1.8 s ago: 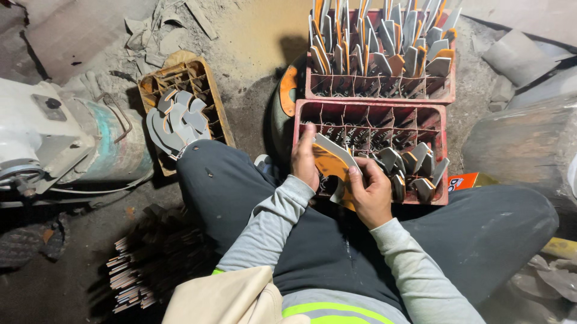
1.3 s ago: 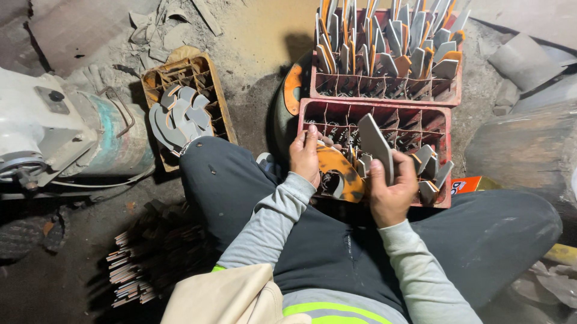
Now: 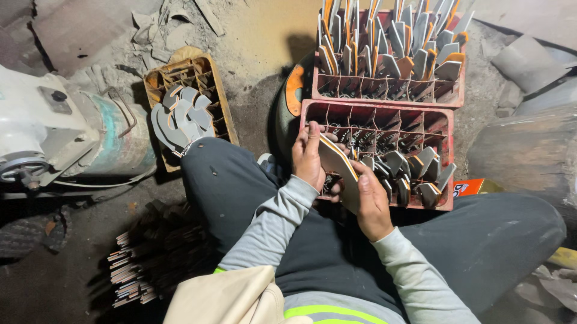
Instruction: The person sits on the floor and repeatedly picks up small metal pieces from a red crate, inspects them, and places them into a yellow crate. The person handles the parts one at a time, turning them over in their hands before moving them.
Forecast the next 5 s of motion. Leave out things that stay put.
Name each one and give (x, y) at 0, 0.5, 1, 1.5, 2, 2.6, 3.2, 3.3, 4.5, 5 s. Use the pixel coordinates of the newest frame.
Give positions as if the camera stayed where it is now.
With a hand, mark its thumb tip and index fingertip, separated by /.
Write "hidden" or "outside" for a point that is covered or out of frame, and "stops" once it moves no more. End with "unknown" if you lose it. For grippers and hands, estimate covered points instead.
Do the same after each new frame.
stack of curved gray and orange plates: (340, 169) (338, 161) (335, 167) (335, 173) (339, 169) (345, 168) (359, 183) (354, 188) (339, 196) (344, 198)
left hand: (315, 125)/(324, 129) (323, 135)/(333, 130) (321, 136)/(332, 130) (316, 131)/(329, 130) (330, 136)/(335, 133) (339, 139)/(342, 134) (330, 134)/(345, 128) (320, 130)/(349, 135) (302, 136)/(322, 177) (335, 176)/(343, 178)
right hand: (362, 175)/(346, 163) (353, 179)/(349, 161) (342, 194)/(341, 167) (342, 218)/(341, 171) (335, 193)/(349, 168) (342, 184)/(356, 169) (360, 184)/(360, 177) (357, 187)/(355, 179) (349, 184)/(344, 206) (367, 162)/(356, 174)

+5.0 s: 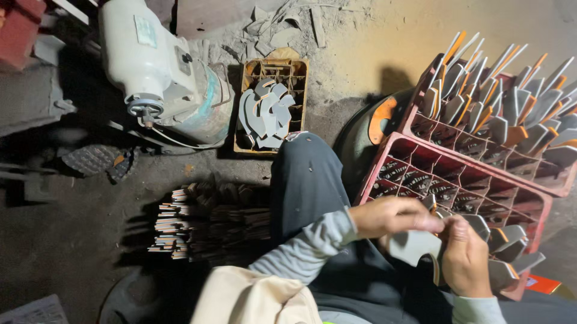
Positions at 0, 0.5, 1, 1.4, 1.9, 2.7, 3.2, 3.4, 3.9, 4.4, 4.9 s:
stack of curved gray and orange plates: (419, 248) (263, 101) (292, 112) (297, 115) (303, 118) stops
stack of curved gray and orange plates: (429, 207) (429, 207) (429, 207) (429, 207) (429, 207) (429, 207) (429, 207) (429, 207) (429, 207) (429, 207) (440, 201)
left hand: (429, 223)/(430, 227) (263, 132)/(262, 118) (294, 118)/(290, 113) (312, 96)/(311, 91) (423, 252)/(417, 216) (433, 223)/(447, 194) (435, 209)/(441, 193) (435, 211)/(441, 194) (436, 212)/(443, 196) (437, 212)/(445, 195) (452, 207)/(458, 189)
right hand: (460, 222)/(438, 228) (452, 213)/(433, 218) (446, 219)/(430, 223) (498, 231)/(479, 232) (525, 244)/(505, 246) (525, 245)/(505, 246) (475, 241)/(482, 229) (460, 240)/(464, 218) (462, 247)/(455, 224) (454, 241)/(453, 220) (458, 224)/(466, 201)

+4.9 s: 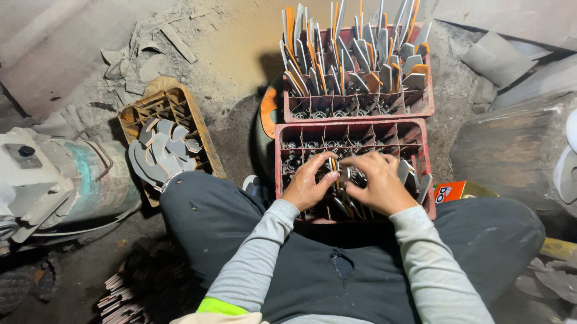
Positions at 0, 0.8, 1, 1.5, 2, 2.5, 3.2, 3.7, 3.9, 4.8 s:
stack of curved gray and orange plates: (333, 169) (320, 165) (318, 166) (325, 166) (318, 177) (320, 177) (305, 182) (317, 177) (311, 179) (309, 180)
left hand: (336, 175)/(334, 156) (303, 148)/(314, 140) (297, 146)/(309, 143) (296, 146)/(307, 144) (281, 147)/(289, 141) (284, 150)/(294, 152) (270, 145)/(291, 156) (298, 153)/(306, 145) (293, 155)/(300, 148) (285, 157)/(298, 142)
right hand: (349, 186)/(344, 164) (314, 146)/(324, 143) (319, 173)/(321, 157) (338, 186)/(340, 178) (339, 187)/(334, 183) (336, 190)/(344, 183) (302, 214)/(318, 179) (328, 199)/(326, 178) (321, 204)/(315, 180) (317, 225)/(314, 187)

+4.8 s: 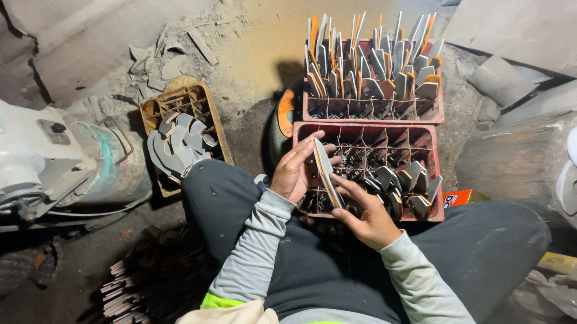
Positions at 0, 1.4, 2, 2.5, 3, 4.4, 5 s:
stack of curved gray and orange plates: (325, 173) (334, 174) (348, 175) (332, 199) (330, 205) (188, 114) (204, 118)
left hand: (309, 145)/(320, 134) (332, 157)/(333, 145) (350, 169)/(340, 145) (300, 147)/(310, 181) (309, 158)/(313, 190) (194, 123)/(188, 122) (235, 88)/(232, 80)
right hand: (334, 213)/(333, 177) (339, 201)/(347, 178) (356, 186)/(362, 180) (355, 181)/(341, 196) (349, 179)/(334, 194) (358, 187)/(351, 188) (425, 166)/(410, 171)

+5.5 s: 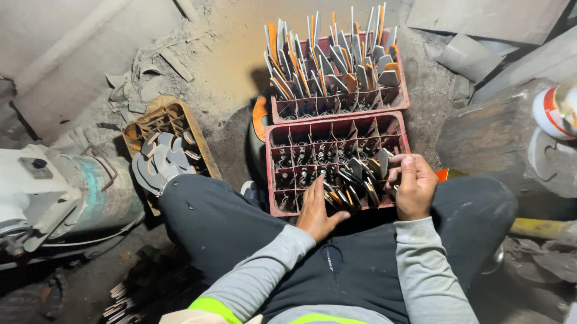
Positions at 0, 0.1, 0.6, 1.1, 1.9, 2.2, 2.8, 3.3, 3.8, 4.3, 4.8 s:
stack of curved gray and orange plates: (331, 198) (331, 198) (331, 198) (321, 182) (330, 168) (314, 177) (320, 176) (308, 182) (307, 176) (304, 177) (305, 181)
left hand: (347, 214)/(318, 173) (343, 207)/(321, 175) (340, 198)/(330, 176) (320, 176)/(312, 164) (290, 157)/(291, 156) (273, 152)/(288, 152) (276, 150)/(288, 157) (279, 149)/(287, 156) (291, 157)/(294, 149) (289, 156)/(293, 146) (285, 154)/(290, 145)
right hand: (408, 156)/(393, 162) (408, 157)/(393, 162) (395, 160)/(382, 166) (376, 165)/(367, 170) (350, 169)/(342, 169) (326, 180)/(323, 179) (326, 184)/(334, 179) (309, 197)/(309, 176) (319, 193)/(312, 175) (311, 208)/(306, 176) (318, 219)/(314, 193)

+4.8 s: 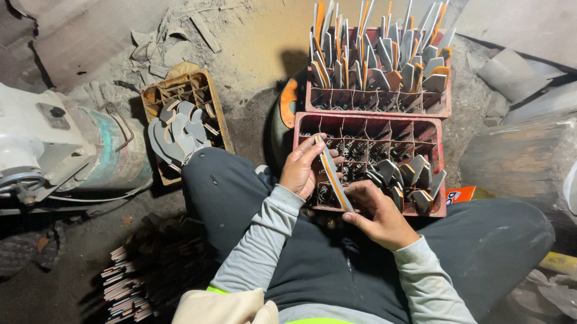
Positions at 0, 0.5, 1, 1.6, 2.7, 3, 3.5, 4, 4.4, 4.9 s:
stack of curved gray and orange plates: (334, 176) (341, 179) (359, 194) (346, 202) (226, 157) (153, 117) (186, 100) hidden hidden hidden
left hand: (320, 145)/(325, 137) (340, 156)/(341, 142) (349, 165)/(336, 137) (327, 154)/(333, 183) (195, 163)/(199, 160) (153, 133)/(144, 132) (184, 106)/(182, 107) (265, 98)/(265, 94) (382, 218)/(372, 178) (389, 211)/(381, 185)
right hand: (346, 219)/(345, 191) (338, 206)/(353, 188) (358, 194)/(360, 185) (362, 185)/(355, 200) (366, 150)/(355, 153) (352, 171)/(346, 172) (378, 177)/(370, 179) (450, 176)/(444, 175) (443, 178)/(438, 176) (430, 182)/(428, 179)

